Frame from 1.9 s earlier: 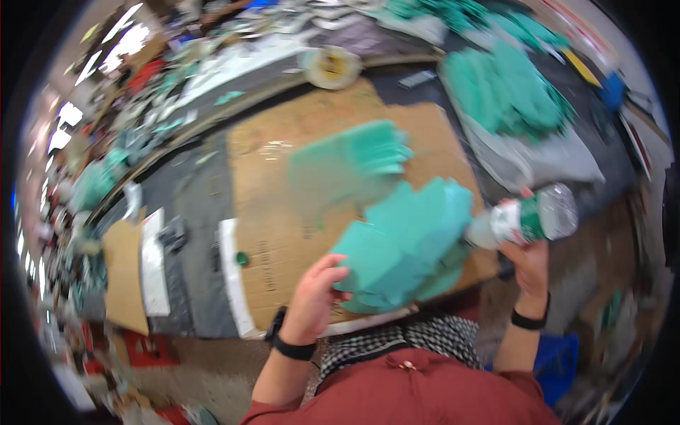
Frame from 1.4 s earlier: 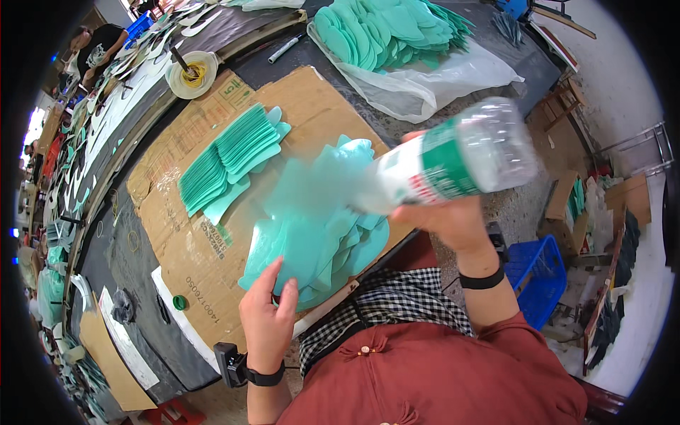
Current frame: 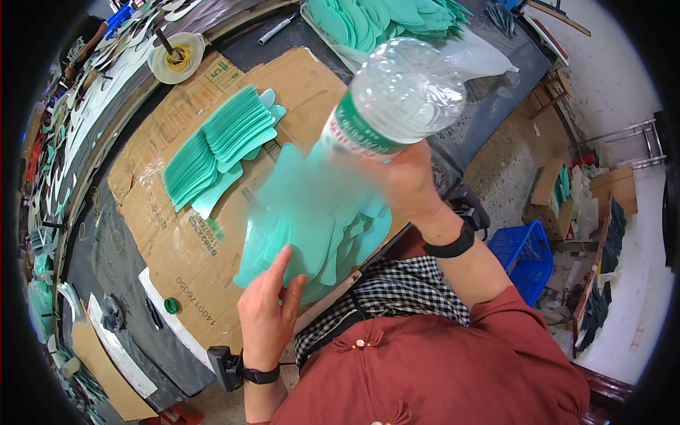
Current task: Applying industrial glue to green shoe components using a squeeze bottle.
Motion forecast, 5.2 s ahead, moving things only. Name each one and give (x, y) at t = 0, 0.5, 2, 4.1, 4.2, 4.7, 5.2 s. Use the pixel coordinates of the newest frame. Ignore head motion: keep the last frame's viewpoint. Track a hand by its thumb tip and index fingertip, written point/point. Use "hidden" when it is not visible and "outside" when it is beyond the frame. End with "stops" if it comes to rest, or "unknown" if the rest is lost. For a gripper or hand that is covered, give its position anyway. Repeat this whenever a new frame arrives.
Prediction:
clear plastic glue bottle with green and white label: (380, 112) (289, 132) (353, 198) (390, 164) (383, 160) (343, 84) (367, 56)
left hand: (299, 281)/(287, 251) (301, 283)/(285, 252) (279, 277)/(291, 261) (291, 271)/(301, 266) (289, 273)/(297, 267) (284, 285)/(284, 274) (284, 286)/(283, 274)
right hand: (326, 190)/(337, 136) (290, 186)/(298, 106) (319, 260)/(313, 197) (355, 219)/(371, 112) (348, 217)/(357, 122) (306, 162)/(314, 101) (319, 122)/(334, 79)

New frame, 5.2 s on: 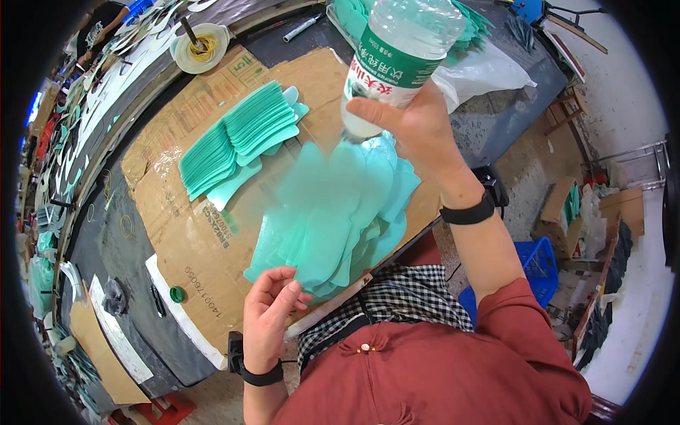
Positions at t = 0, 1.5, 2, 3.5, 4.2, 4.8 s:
clear plastic glue bottle with green and white label: (395, 62) (279, 341) (294, 353) (316, 94) (335, 275) (424, 120)
flat green shoe piece: (322, 216) (322, 216) (322, 216) (333, 213) (318, 193) (327, 207)
left hand: (295, 283)/(294, 271) (258, 285)/(274, 267) (260, 278)/(287, 272) (311, 277)/(303, 267) (282, 280)/(290, 278) (293, 284)/(289, 274)
right hand: (344, 123)/(361, 82) (288, 317)/(272, 279) (300, 332)/(284, 282) (312, 144)/(309, 94) (351, 280)/(321, 228) (398, 166)/(393, 133)

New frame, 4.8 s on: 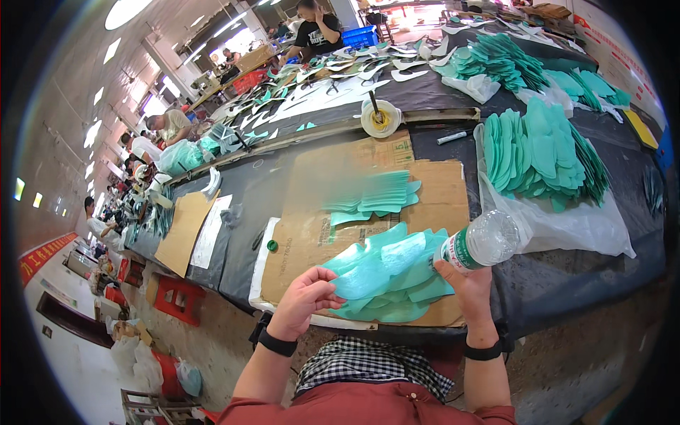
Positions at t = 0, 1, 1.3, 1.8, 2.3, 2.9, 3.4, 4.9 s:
clear plastic glue bottle with green and white label: (478, 243) (491, 265) (492, 265) (495, 271) (491, 274) (454, 273) (450, 220) (290, 295)
flat green shoe piece: (385, 263) (368, 238) (363, 238) (352, 254) (371, 258) (372, 269) (366, 263) (366, 263)
left hand: (330, 283)/(334, 278) (323, 271)/(327, 263) (330, 278)/(333, 271) (332, 280)/(336, 273) (349, 285)/(351, 278) (349, 308)/(353, 299) (348, 304)/(353, 293) (313, 304)/(312, 289)
right hand: (438, 264)/(452, 242) (477, 273)/(502, 243) (493, 279)/(511, 249) (507, 291)/(517, 253) (489, 290)/(511, 249) (409, 291)/(480, 236) (405, 228)/(452, 207) (300, 305)/(299, 256)

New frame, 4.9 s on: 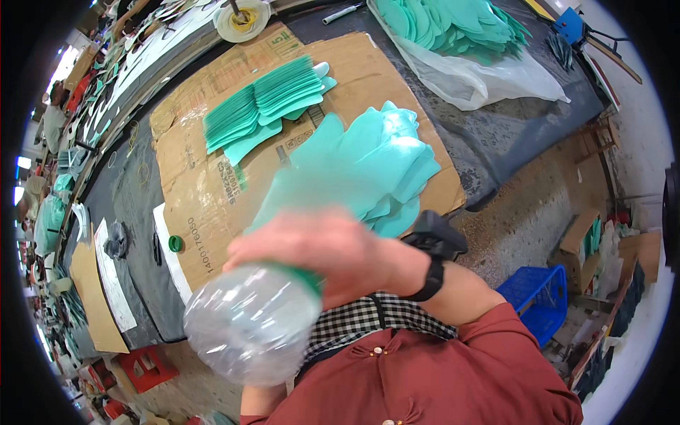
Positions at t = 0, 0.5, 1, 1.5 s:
clear plastic glue bottle with green and white label: (260, 313) (429, 148) (485, 113) (484, 146)
left hand: (269, 282)/(255, 266) (295, 266)/(300, 252) (296, 261)/(301, 244) (269, 269)/(268, 256)
right hand: (280, 310)/(231, 240) (355, 189)/(393, 116) (456, 116)/(486, 91) (410, 169)/(447, 119)

